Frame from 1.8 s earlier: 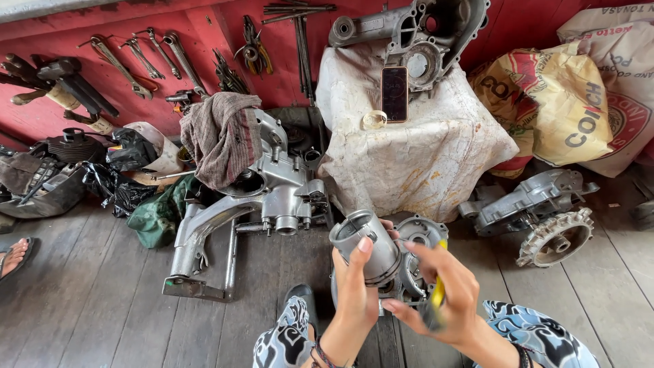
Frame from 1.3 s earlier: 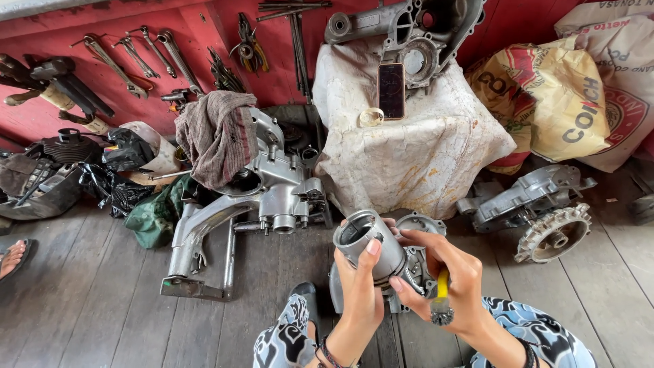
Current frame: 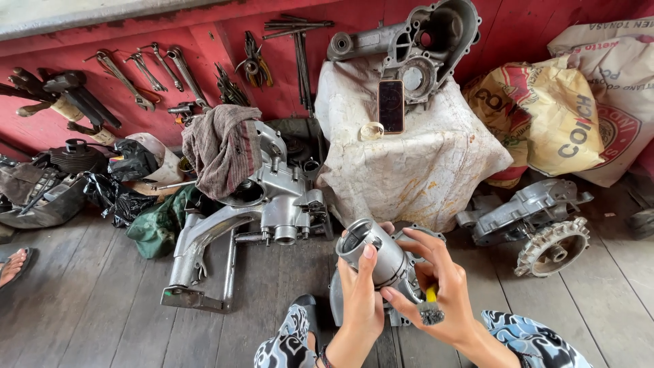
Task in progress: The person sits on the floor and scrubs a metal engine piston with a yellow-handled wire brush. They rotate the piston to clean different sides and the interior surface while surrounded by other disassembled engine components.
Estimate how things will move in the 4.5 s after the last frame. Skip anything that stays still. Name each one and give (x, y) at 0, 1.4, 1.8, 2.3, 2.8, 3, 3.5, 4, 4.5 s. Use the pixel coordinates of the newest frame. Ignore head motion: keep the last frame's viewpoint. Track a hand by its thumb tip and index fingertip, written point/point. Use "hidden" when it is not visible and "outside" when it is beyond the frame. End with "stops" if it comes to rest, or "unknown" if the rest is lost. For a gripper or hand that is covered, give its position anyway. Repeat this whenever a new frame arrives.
metal engine piston: (374, 254) (370, 254) (359, 251) (351, 260) (351, 260) (342, 253) (372, 247) (372, 242) (376, 243)
yellow-handled wire brush: (431, 300) (449, 318) (451, 270) (440, 277) (441, 260) (452, 251) (454, 259) (467, 258) (478, 259)
left hand: (373, 246)/(374, 229) (349, 247)/(374, 220) (357, 250)/(360, 218) (376, 269)/(346, 230) (382, 272)/(345, 233) (351, 255)/(341, 221) (371, 236)/(386, 232) (353, 229)/(384, 224) (362, 233)/(374, 229)
right hand: (385, 289)/(406, 232) (395, 304)/(425, 247) (411, 292)/(432, 228) (424, 295)/(416, 253) (409, 272)/(421, 250) (420, 262)/(431, 243) (410, 287)/(434, 254) (402, 290)/(437, 252) (410, 284)/(451, 255)

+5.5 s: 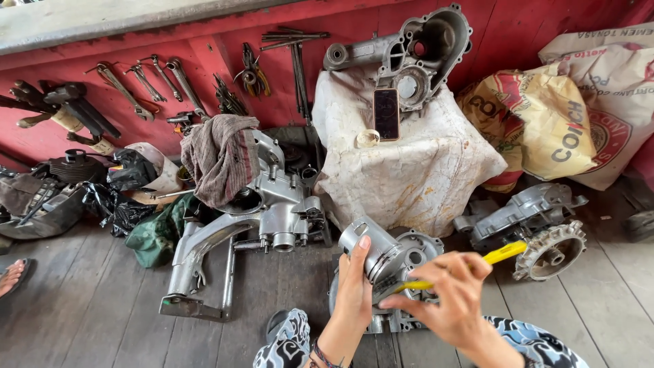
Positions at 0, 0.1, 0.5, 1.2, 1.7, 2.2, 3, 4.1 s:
metal engine piston: (372, 248) (373, 252) (376, 253) (382, 259) (384, 257) (388, 259) (376, 251) (386, 259)
yellow-handled wire brush: (452, 274) (474, 263) (457, 268) (471, 264) (469, 261) (469, 265) (450, 274) (493, 256)
left hand: (363, 239)/(365, 242) (369, 245)/(367, 246) (369, 242)/(373, 243) (367, 242)/(386, 245) (370, 240)/(389, 244) (382, 247)/(380, 256) (367, 240)/(368, 245) (379, 246)/(376, 237)
right hand: (382, 307)/(410, 274) (408, 288)/(447, 260) (394, 301)/(426, 266) (418, 287)/(450, 261) (418, 285)/(447, 257) (417, 289)/(451, 262) (389, 304)/(421, 274) (430, 274)/(468, 252)

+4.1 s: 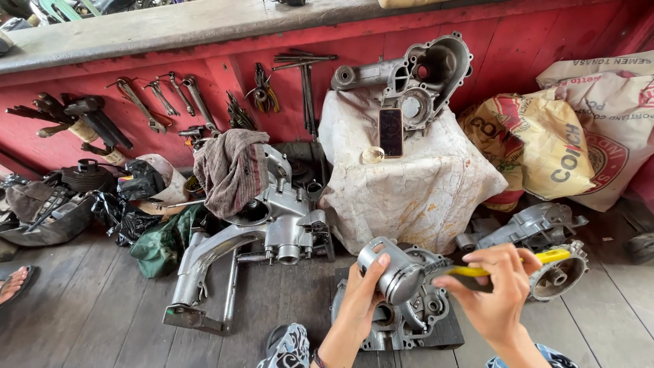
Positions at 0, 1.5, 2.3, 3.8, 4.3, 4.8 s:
metal engine piston: (391, 270) (383, 270) (366, 263) (368, 261) stops
yellow-handled wire brush: (495, 268) (477, 277) (443, 280) (448, 274) (464, 266) (453, 274)
left hand: (385, 256)/(381, 249) (367, 248)/(384, 253) (348, 246)/(355, 246) (351, 246)/(367, 247) (352, 246)/(372, 248) (354, 248)/(361, 251)
right hand: (434, 284)/(470, 264) (417, 302)/(452, 274) (385, 312)/(414, 280) (389, 306)/(417, 271) (409, 289)/(439, 259) (396, 305)/(421, 270)

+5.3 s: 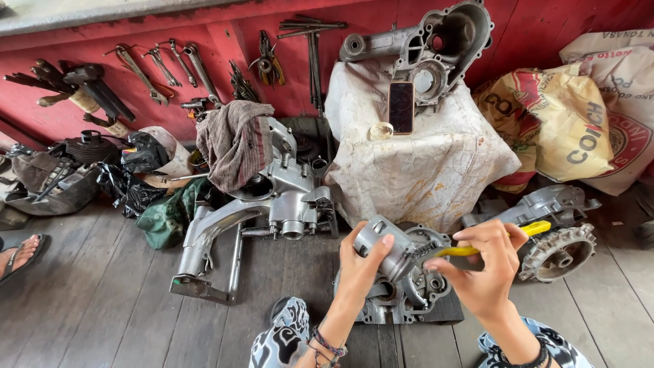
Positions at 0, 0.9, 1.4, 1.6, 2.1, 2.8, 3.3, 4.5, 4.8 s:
yellow-handled wire brush: (480, 245) (455, 263) (454, 262) (471, 251) (474, 251) (459, 255) (465, 255) (477, 251) (485, 247)
left hand: (388, 237)/(365, 225) (381, 233)/(356, 224) (379, 231)/(353, 222) (385, 237)/(361, 227) (385, 238)/(376, 232) (372, 226)/(370, 233) (369, 229)/(368, 230) (388, 237)/(369, 222) (383, 238)/(364, 221)
right hand: (425, 269)/(460, 240) (398, 297)/(426, 262) (397, 296)/(422, 260) (421, 275)/(450, 248) (428, 268)/(458, 244) (404, 284)/(430, 254) (411, 282)/(439, 252) (420, 276)/(451, 246) (429, 267)/(461, 241)

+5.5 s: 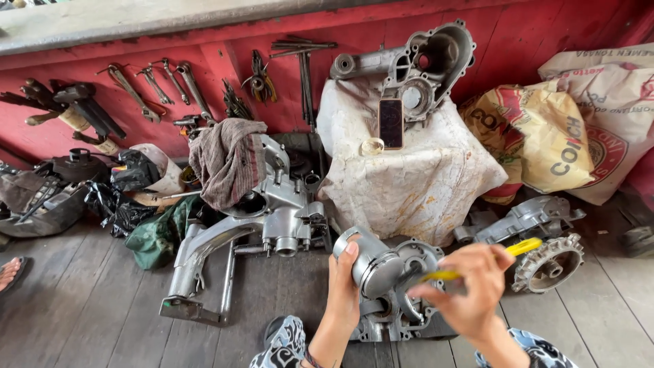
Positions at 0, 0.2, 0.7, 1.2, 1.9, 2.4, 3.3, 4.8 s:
metal engine piston: (368, 262) (370, 261) (374, 260) (379, 268) (357, 258) (363, 260) (360, 257) (370, 248)
yellow-handled wire brush: (469, 268) (463, 267) (442, 279) (467, 262) (436, 272) (435, 273) (439, 274) (457, 260)
left hand: (352, 246)/(358, 237) (356, 246)/(358, 241) (372, 244)/(350, 244) (389, 258)/(378, 244) (361, 258)/(377, 245) (368, 258)/(377, 240) (368, 252)/(374, 244) (355, 236)/(389, 236)
right hand: (409, 296)/(440, 264) (404, 296)/(434, 264) (389, 311)/(418, 275) (414, 292)/(440, 259) (380, 310)/(404, 273) (382, 314)/(409, 274) (381, 309)/(408, 269) (395, 288)/(428, 255)

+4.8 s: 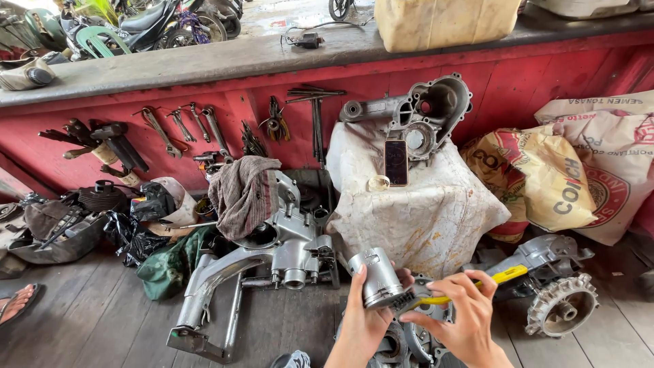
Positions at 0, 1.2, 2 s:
yellow-handled wire brush: (460, 292) (450, 306) (458, 303)
left hand: (362, 266)/(395, 268) (381, 287)/(380, 267) (373, 276)/(401, 274)
right hand: (400, 318)/(431, 287) (388, 336)/(418, 305) (397, 331)/(429, 299)

